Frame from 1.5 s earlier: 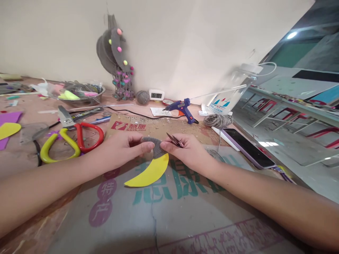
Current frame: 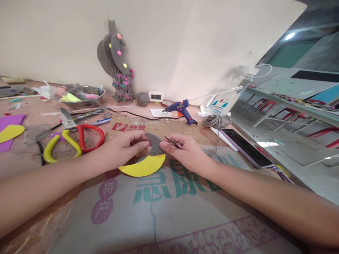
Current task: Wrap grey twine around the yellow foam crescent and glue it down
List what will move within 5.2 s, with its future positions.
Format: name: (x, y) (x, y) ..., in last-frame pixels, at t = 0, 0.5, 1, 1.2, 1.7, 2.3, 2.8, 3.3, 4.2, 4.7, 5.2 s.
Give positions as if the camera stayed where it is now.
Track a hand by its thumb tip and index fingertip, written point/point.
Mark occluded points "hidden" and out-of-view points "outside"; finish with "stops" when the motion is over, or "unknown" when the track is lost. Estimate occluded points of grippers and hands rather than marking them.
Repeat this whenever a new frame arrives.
small metal thread snips: (174, 143) (173, 143) (174, 141) (174, 142) (175, 138) (168, 144) (168, 144) (169, 143) (168, 144) stops
left hand: (151, 144)/(147, 151) (143, 130)/(145, 129) (153, 141)/(148, 148) (153, 145)/(150, 149) (152, 145)/(151, 148) (151, 144)/(150, 148) (151, 146)/(152, 150) (152, 145)/(151, 150) stops
right hand: (161, 144)/(168, 152) (160, 144)/(169, 153) (161, 144)/(165, 151) (160, 146)/(161, 151) (177, 142)/(170, 134) (171, 146)/(165, 141) (171, 147)/(165, 141) (171, 146)/(166, 140) (172, 146)/(166, 142) (171, 147)/(165, 141) (170, 148)/(165, 142)

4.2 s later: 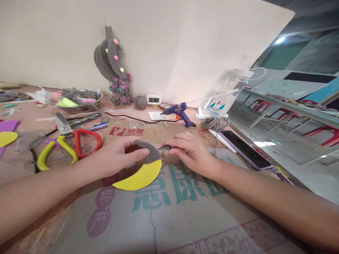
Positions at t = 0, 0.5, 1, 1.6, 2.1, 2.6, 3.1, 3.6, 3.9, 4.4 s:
right hand: (170, 150)/(164, 146) (169, 151)/(164, 145) (169, 152)/(163, 146) (168, 152)/(162, 147) (169, 152)/(162, 147) (168, 153)/(162, 147) (171, 150)/(165, 143) (157, 156)/(158, 160) (160, 149)/(164, 161) (158, 155)/(158, 159)

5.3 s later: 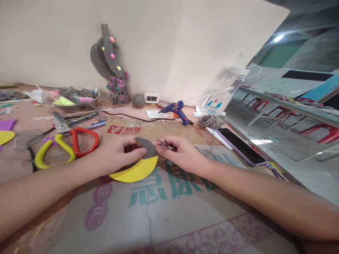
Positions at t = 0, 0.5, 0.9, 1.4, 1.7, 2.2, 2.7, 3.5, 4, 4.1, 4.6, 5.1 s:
small metal thread snips: (166, 145) (162, 147) (161, 147) stops
left hand: (147, 150)/(142, 157) (145, 148)/(146, 151) (144, 148)/(142, 154) (145, 148)/(143, 154) (146, 147)/(144, 154) (146, 148)/(145, 154) (145, 147)/(143, 155) (146, 148)/(143, 154) (145, 148)/(142, 154) stops
right hand: (157, 149)/(155, 151) (166, 149)/(161, 143) (166, 149)/(160, 144) stops

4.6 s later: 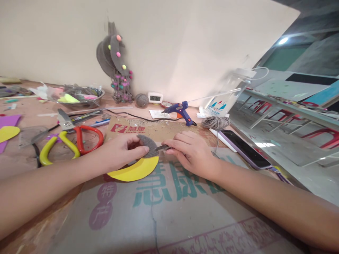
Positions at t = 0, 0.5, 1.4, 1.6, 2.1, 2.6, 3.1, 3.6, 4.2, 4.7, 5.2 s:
small metal thread snips: (164, 147) (164, 148) (164, 149) (165, 149) (166, 147) (169, 147) (175, 142) (170, 149) (170, 150) (174, 138) (166, 145)
right hand: (169, 151)/(165, 144) (168, 152)/(164, 145) (168, 152)/(163, 144) (169, 151)/(163, 145) (169, 151)/(164, 143) (157, 151)/(160, 151) (166, 144)/(167, 151) (162, 152)/(158, 154) (159, 156)/(159, 156) (169, 142)/(164, 137) (167, 150)/(165, 143)

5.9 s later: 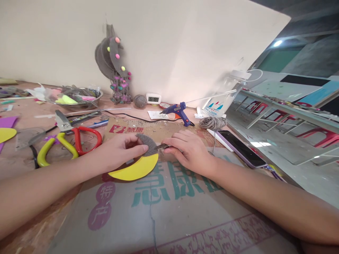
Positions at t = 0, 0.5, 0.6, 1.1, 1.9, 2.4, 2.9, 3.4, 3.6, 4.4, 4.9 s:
right hand: (165, 150)/(163, 145) (166, 150)/(163, 144) (166, 151)/(163, 145) (166, 150)/(163, 144) (167, 149)/(164, 143) (165, 152)/(163, 145) (166, 148)/(163, 144) (166, 149)/(163, 144) (161, 152)/(159, 147) (158, 153)/(157, 157) (157, 155)/(156, 157)

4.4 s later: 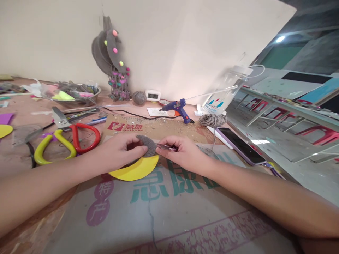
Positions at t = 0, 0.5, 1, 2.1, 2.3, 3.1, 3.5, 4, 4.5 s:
yellow foam crescent with grey twine: (147, 162) (145, 163) (148, 163) (149, 161) (148, 163) (146, 160) (152, 161) (152, 163) (152, 168)
small metal thread snips: (167, 147) (166, 147) (167, 146) (167, 143) (167, 144) (167, 141) (171, 133) (170, 138) (168, 143)
left hand: (148, 147)/(140, 156) (150, 146)/(146, 153) (151, 148)/(147, 155) (150, 141)/(143, 151) (150, 141)/(144, 149) (148, 138)/(139, 148) (148, 141)/(143, 150) (150, 141)/(146, 152) (152, 152)/(151, 154)
right hand: (157, 150)/(156, 153) (156, 151)/(155, 154) (156, 149)/(156, 153) (158, 146)/(158, 151) (156, 148)/(156, 152) (165, 144)/(158, 140) (159, 139)/(158, 144) (157, 146)/(156, 151) (155, 149)/(158, 155)

